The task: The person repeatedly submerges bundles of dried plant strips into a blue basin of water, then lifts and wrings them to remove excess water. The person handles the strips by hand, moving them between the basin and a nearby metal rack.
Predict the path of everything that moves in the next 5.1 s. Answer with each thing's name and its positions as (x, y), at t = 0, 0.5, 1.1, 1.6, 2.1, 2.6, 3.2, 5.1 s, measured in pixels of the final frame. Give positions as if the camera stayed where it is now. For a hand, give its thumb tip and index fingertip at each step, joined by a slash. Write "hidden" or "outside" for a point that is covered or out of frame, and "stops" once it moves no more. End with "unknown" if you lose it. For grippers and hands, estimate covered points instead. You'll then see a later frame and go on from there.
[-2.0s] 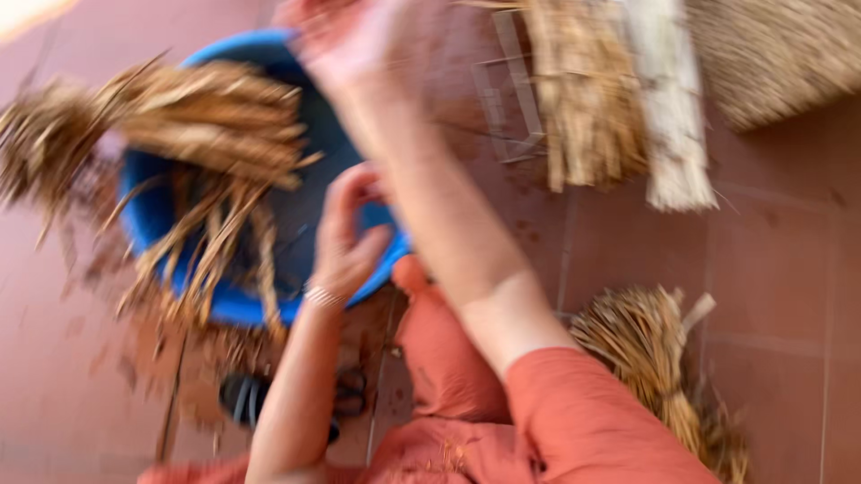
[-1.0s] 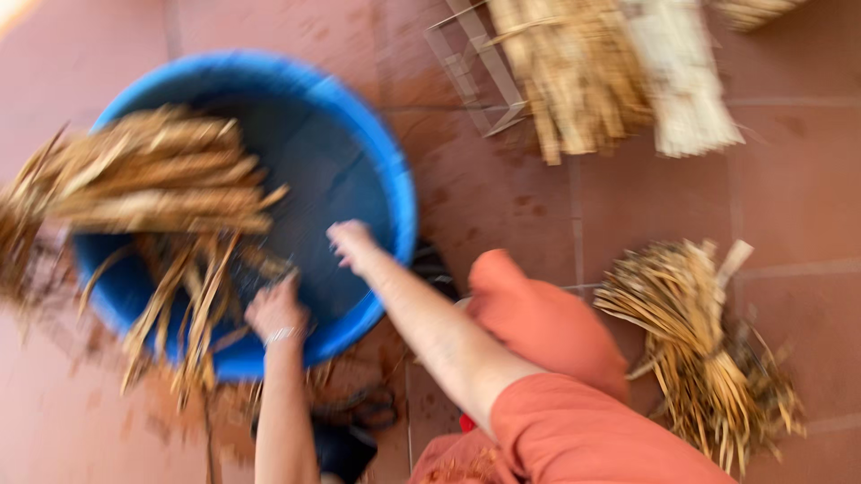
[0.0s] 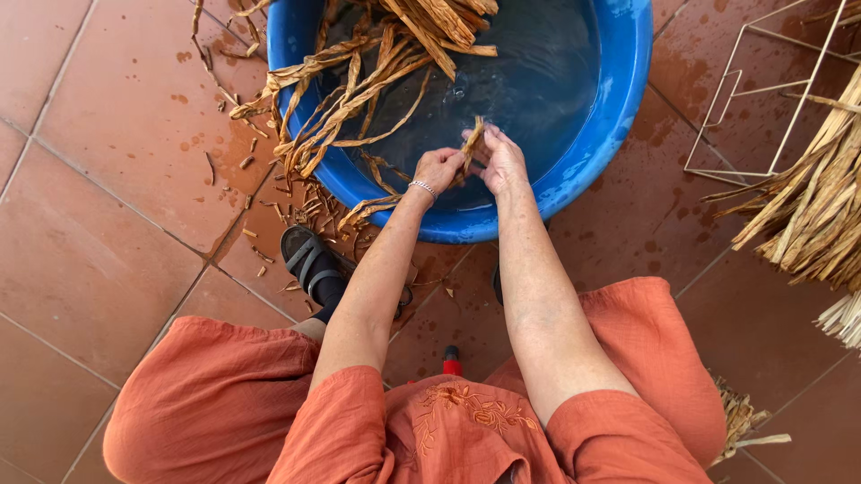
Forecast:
small bunch of long tan plant strips: (470, 145) (477, 92) (507, 119) (550, 128) (567, 123) (559, 141) (439, 167) (563, 101)
left hand: (470, 140)/(471, 142) (474, 101)/(473, 100) (515, 110)/(520, 132) (537, 152)/(537, 153) (499, 187)/(499, 193) (435, 214)/(432, 220) (384, 195)/(382, 181) (491, 163)/(490, 182)
right hand: (481, 115)/(476, 109) (485, 82)/(473, 76) (519, 74)/(494, 97) (611, 19)/(595, 26) outside outside/(721, 5) (486, 129)/(490, 137) unknown

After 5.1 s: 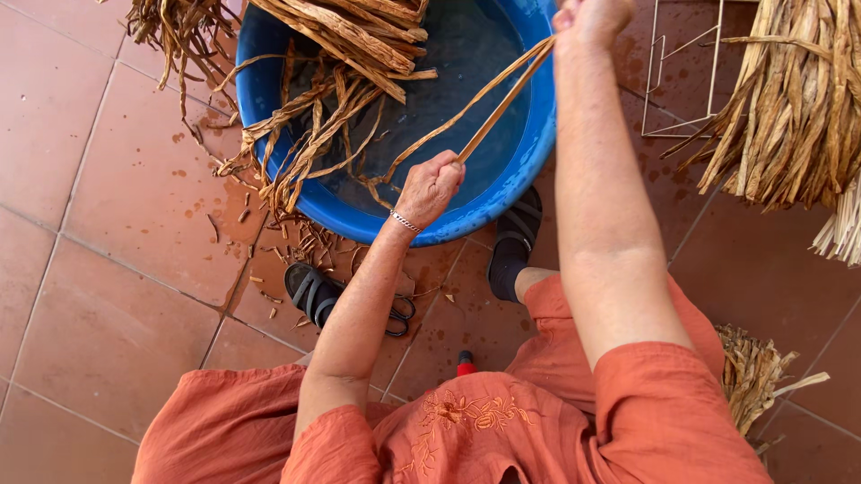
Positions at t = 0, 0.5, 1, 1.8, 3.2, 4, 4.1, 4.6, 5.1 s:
small bunch of long tan plant strips: (500, 97) (546, 88) (532, 76) (499, 130) (424, 114) (429, 99) (437, 96) (492, 81) (527, 82)
left hand: (452, 165)/(456, 182) (432, 191)/(438, 204) (413, 193)/(414, 181) (413, 158)/(413, 153) (359, 77)/(373, 78) (413, 110)/(420, 130) (417, 111)/(424, 129) (442, 140)/(443, 156) (430, 165)/(431, 179)

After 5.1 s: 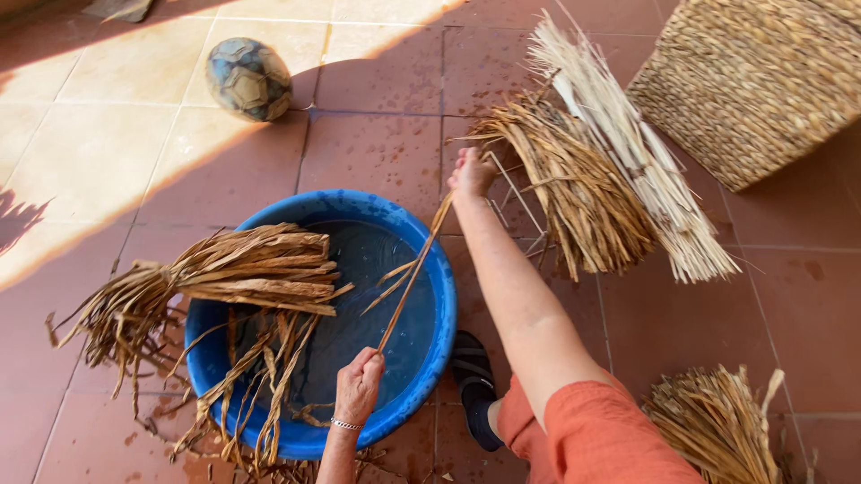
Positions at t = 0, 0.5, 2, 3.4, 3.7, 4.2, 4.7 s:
small bunch of long tan plant strips: (420, 262) (391, 281) (412, 317) (415, 309) (397, 303) (384, 308) (391, 304)
loose tangle of tan plant strips: (262, 376) (262, 376) (249, 386) (295, 423) (290, 418) (294, 404) (294, 404)
left hand: (373, 354)/(380, 365) (353, 373)/(353, 374) (307, 336)/(240, 307) (360, 336)/(356, 331) (359, 322)/(356, 323) (364, 305)/(377, 313) (378, 303)/(391, 315)
right hand: (466, 147)/(462, 152) (399, 212)/(395, 222) (397, 296)/(394, 306) (392, 331)/(394, 335) (377, 314)/(376, 318) (365, 302)/(354, 308) (369, 282)/(364, 292)

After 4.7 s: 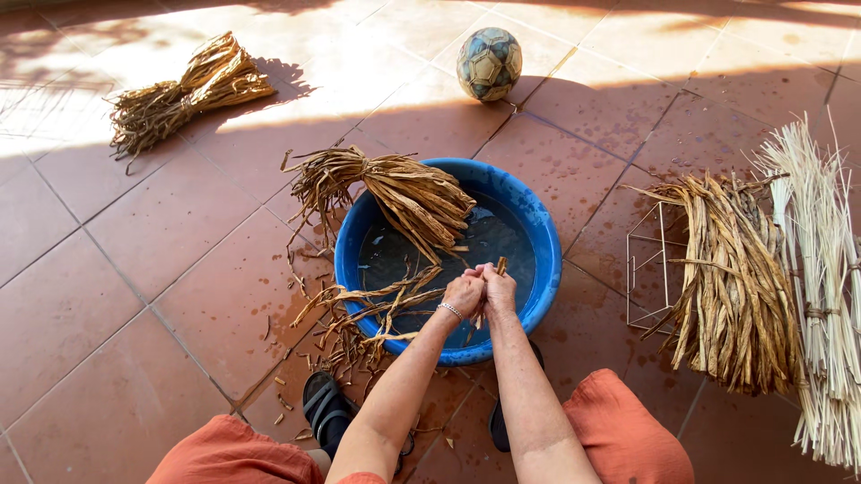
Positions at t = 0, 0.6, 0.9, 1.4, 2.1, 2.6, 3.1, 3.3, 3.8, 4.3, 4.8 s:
small bunch of long tan plant strips: (492, 282) (506, 279) (520, 274) (536, 259) (525, 285) (516, 300) (514, 305) (507, 292) (471, 267) (473, 262) (478, 240)
left hand: (485, 273)/(487, 290) (492, 296)/(497, 303) (488, 306)/(491, 312) (478, 312)/(480, 319) (435, 330)/(433, 333) (430, 303)/(431, 291) (427, 297)/(428, 288) (437, 291)/(432, 282) (457, 274)/(453, 277) (457, 241)/(464, 243) (461, 209)/(470, 205)
right hand: (486, 255)/(477, 261) (524, 242)/(518, 242) (561, 225)/(554, 224) (614, 197)/(606, 197) (571, 211)/(567, 218) (474, 312)/(475, 318) (474, 294)/(498, 274) (472, 276)/(478, 278) (459, 252)/(453, 251) (460, 228)/(449, 229) (467, 195)/(458, 200)

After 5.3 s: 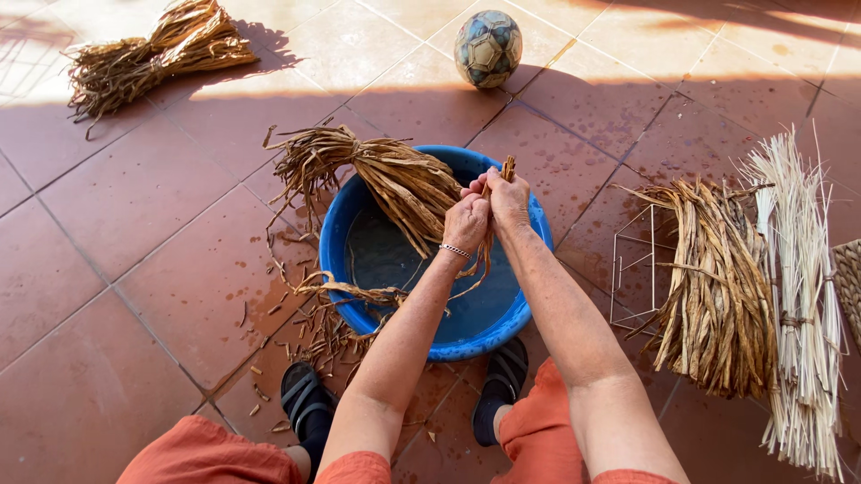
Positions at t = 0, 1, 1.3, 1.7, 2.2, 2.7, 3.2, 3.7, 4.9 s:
small bunch of long tan plant strips: (490, 229) (531, 224) (553, 231) (580, 237) (605, 259) (602, 268) (541, 264) (523, 281) (508, 233)
loose tangle of tan plant strips: (366, 294) (366, 294) (366, 294) (366, 294) (366, 294) (366, 294) (385, 286) (379, 291) (386, 303)
left hand: (481, 200)/(486, 209) (503, 262)/(507, 270) (499, 284)/(502, 288) (496, 307)/(498, 313) (466, 325)/(466, 328) (428, 338)/(425, 342) (426, 275)/(415, 265) (425, 271)/(426, 269) (480, 201)/(488, 203)
right hand: (494, 167)/(486, 176) (588, 167)/(577, 171) (623, 173)/(617, 176) (670, 191)/(664, 187) (725, 208)/(708, 205) (708, 205)/(689, 203) (555, 195)/(552, 206) (496, 233)/(494, 238) (477, 179)/(477, 174)

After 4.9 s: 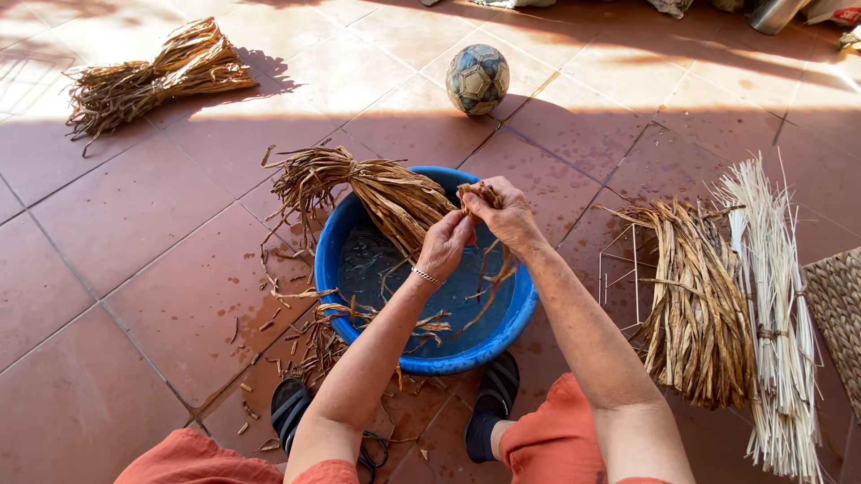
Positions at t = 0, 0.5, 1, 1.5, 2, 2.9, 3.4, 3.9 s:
small bunch of long tan plant strips: (498, 249) (477, 248) (487, 244) (515, 239) (522, 253) (574, 274) (583, 269) hidden
left hand: (471, 218)/(479, 220) (464, 204)/(474, 218) (480, 224)/(486, 237) (507, 253)/(511, 262) (495, 287)/(495, 298) (455, 350)/(456, 356) (435, 350)/(435, 358) (444, 347)/(436, 350)
right hand: (468, 196)/(468, 192) (472, 190)/(459, 198) (498, 183)/(490, 190) (551, 184)/(545, 188) (580, 201)/(573, 200) (692, 231)/(681, 230) unknown

